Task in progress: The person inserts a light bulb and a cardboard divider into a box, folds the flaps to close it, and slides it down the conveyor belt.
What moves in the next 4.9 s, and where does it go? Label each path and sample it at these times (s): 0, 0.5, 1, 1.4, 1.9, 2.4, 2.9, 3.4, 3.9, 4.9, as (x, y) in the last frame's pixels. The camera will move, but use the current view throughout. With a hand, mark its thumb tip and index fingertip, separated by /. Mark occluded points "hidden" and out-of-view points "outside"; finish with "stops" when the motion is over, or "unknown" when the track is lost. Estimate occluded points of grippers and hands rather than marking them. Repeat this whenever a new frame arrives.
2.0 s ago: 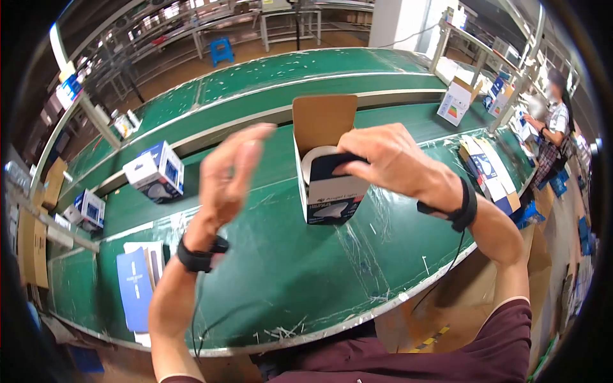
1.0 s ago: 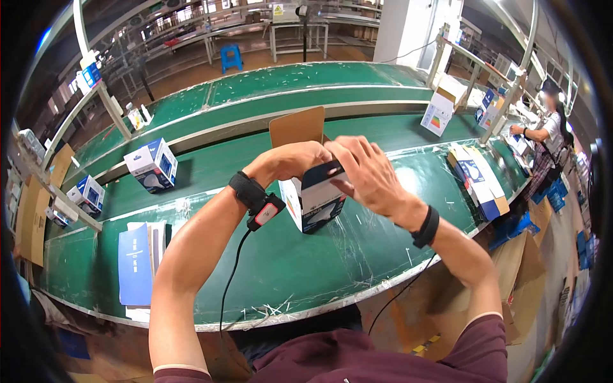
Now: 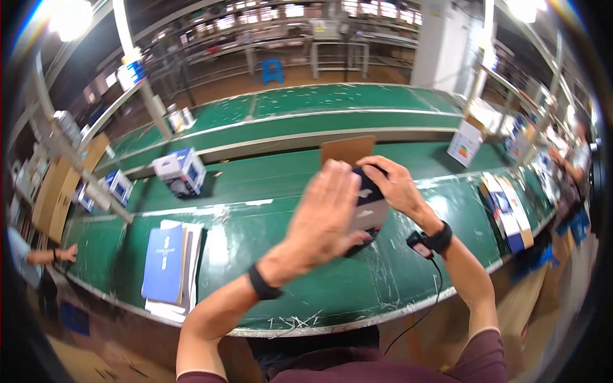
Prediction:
blue and white light bulb box: (356, 209) (358, 219) (361, 235) (359, 234) (358, 232) (356, 235) (340, 222) (239, 168) (218, 175) (203, 168)
blue and white light bulb box: (466, 143) (466, 143) (466, 143) (466, 143) (466, 143) (466, 143) (466, 143) (466, 143) (409, 136) (379, 222)
left hand: (360, 236)/(354, 177) (345, 233)/(346, 233) (345, 264)/(342, 259) (347, 268)/(364, 238) (349, 267)/(336, 226) (343, 258)/(344, 245) (354, 212)/(330, 183) (248, 160)/(237, 136) (230, 154)/(210, 144) (374, 197)/(375, 205)
right hand: (366, 169)/(362, 164) (382, 234)/(371, 229) (386, 224)/(382, 196) (392, 202)/(381, 187) (367, 242)/(358, 225) (370, 278)/(359, 259) (360, 202)/(355, 185) (437, 143)/(443, 121) (448, 126)/(447, 119) (385, 205)/(388, 193)

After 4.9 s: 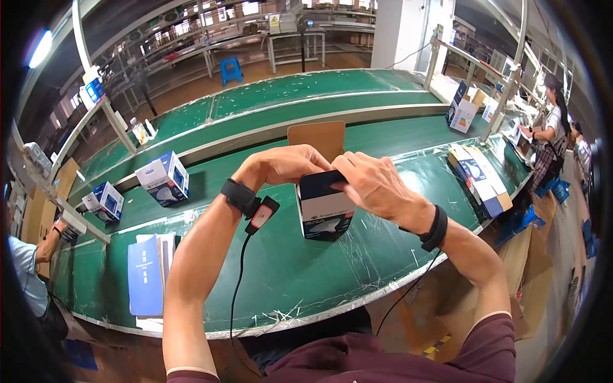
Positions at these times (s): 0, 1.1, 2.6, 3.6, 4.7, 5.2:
blue and white light bulb box: (324, 199) (333, 187) (320, 197) (317, 204) (302, 190) (206, 173)
left hand: (332, 178)/(334, 187) (291, 185)/(277, 141) (327, 246)/(331, 205) (309, 235)/(296, 208) (298, 192)/(277, 158) (204, 165)/(186, 151)
right hand: (343, 185)/(344, 173) (341, 161)/(336, 159) (325, 204)/(327, 177) (329, 222)/(319, 215) (322, 169)/(309, 165) (446, 100)/(456, 88)

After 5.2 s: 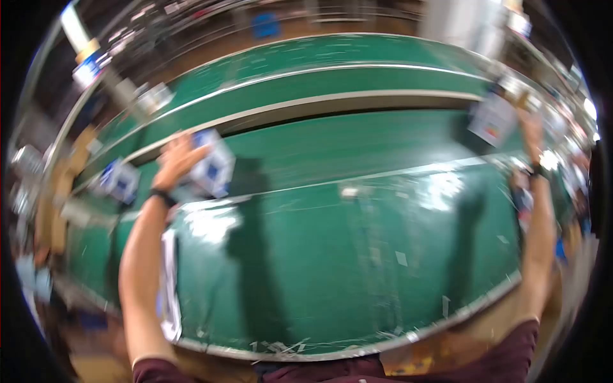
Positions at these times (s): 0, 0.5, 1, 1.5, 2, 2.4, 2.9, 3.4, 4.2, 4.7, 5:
blue and white light bulb box: (206, 164) (189, 162) (167, 177) (167, 177) (188, 173) (167, 181) (93, 227) stops
blue and white light bulb box: (492, 119) (485, 120) (460, 242) (381, 324) (371, 286) (357, 282) (372, 265) (367, 298) (372, 293) (371, 289) (372, 272)
left hand: (205, 151)/(185, 132) (201, 141)/(184, 129) (436, 306)/(441, 240) (361, 349)/(375, 300) (197, 149)/(186, 148) (199, 162)/(178, 145) (111, 159)/(109, 166) (394, 319)/(405, 292) (409, 332)/(409, 312) (366, 270)/(382, 257) (203, 159)/(196, 135)
right hand: (520, 105)/(533, 95) (502, 83)/(510, 69) (510, 212)/(536, 161) (427, 323)/(447, 317) (412, 310)/(423, 300) (394, 305)/(408, 285) (397, 297)/(406, 284) (411, 335)/(418, 332) (406, 326)/(422, 342) (416, 318)/(429, 310) (421, 281)/(442, 252)

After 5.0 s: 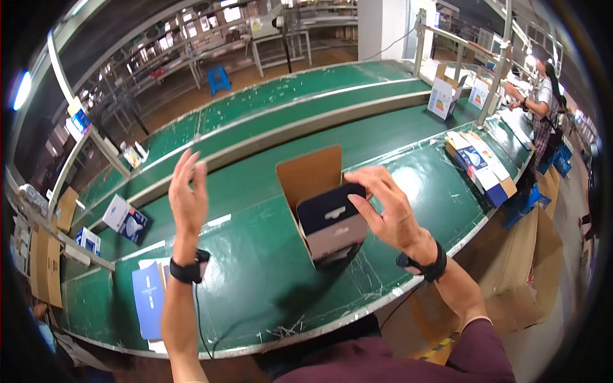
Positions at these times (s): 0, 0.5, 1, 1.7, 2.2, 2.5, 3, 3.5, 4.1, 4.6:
blue and white light bulb box: (328, 222) (316, 245) (330, 236) (341, 234) (351, 250) (366, 256) (333, 252) (318, 253) (318, 248) (299, 245)
left hand: (204, 170)/(197, 156) (341, 258)/(327, 207) (337, 256)/(331, 202) (319, 268)/(329, 259) (339, 270)/(338, 256) (316, 273)/(327, 256) (321, 278)/(325, 256) (297, 278)/(299, 269) (298, 288)/(300, 259) (286, 234)/(268, 212)
right hand: (352, 204)/(352, 176) (357, 251)/(348, 186) (357, 206)/(344, 188) (355, 255)/(357, 255) (337, 269)/(337, 257) (369, 232)/(353, 195) (331, 231)/(325, 203) (322, 261)/(309, 243) (336, 290)/(326, 277) (294, 224)/(299, 198)

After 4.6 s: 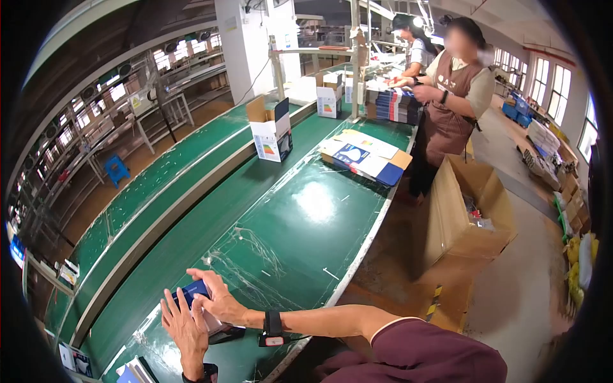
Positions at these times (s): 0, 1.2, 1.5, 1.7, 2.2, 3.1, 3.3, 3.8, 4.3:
blue and white light bulb box: (203, 311) (111, 306) (107, 309) (104, 307) (76, 339) stops
blue and white light bulb box: (271, 135) (256, 148) (267, 139) (238, 166) (197, 271) (203, 274) (220, 259) (223, 247) (206, 267)
left hand: (196, 305)/(176, 291) (105, 288)/(92, 289) (102, 290)/(89, 291) (88, 283)/(73, 285) (195, 236)/(210, 240) (217, 253)/(225, 247) (219, 250)/(216, 251) (125, 273)/(114, 260) (223, 282)/(215, 277)
right hand: (196, 295)/(191, 271) (274, 111)/(258, 102) (279, 110)/(275, 102) (235, 141)/(234, 130) (214, 251)/(206, 243) (223, 255)/(195, 234) (219, 254)/(206, 239) (205, 228)/(204, 225) (236, 287)/(215, 269)

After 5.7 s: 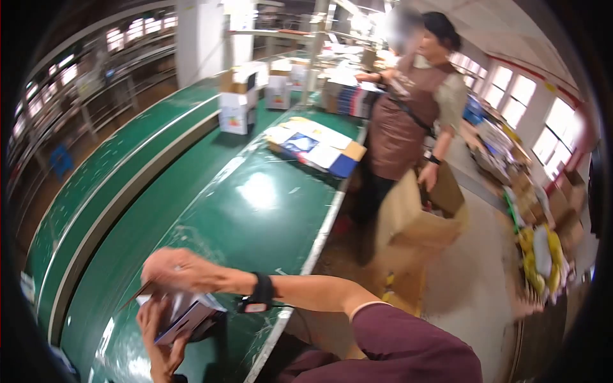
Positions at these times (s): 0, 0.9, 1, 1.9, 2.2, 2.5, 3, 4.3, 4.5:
blue and white light bulb box: (184, 311) (157, 317) (155, 317) (145, 318) (147, 311) (144, 303) (75, 327) hidden hidden
blue and white light bulb box: (238, 107) (238, 107) (238, 107) (238, 107) (238, 107) (238, 107) (238, 107) (184, 244) (184, 242)
left hand: (186, 333)/(160, 298) (184, 340)/(167, 327) (181, 344)/(169, 330) (176, 293)/(131, 276) (167, 294)/(128, 271) (162, 301)/(121, 269) (67, 318)/(49, 310) (154, 258)/(156, 251) (163, 247)/(170, 238)
right hand: (153, 274)/(152, 279) (190, 326)/(177, 325) (198, 331)/(179, 327) (173, 267)/(156, 266) (174, 305)/(166, 262) (156, 250)/(146, 217) (224, 103)/(214, 85) (162, 258)/(128, 231) (169, 243)/(126, 208)

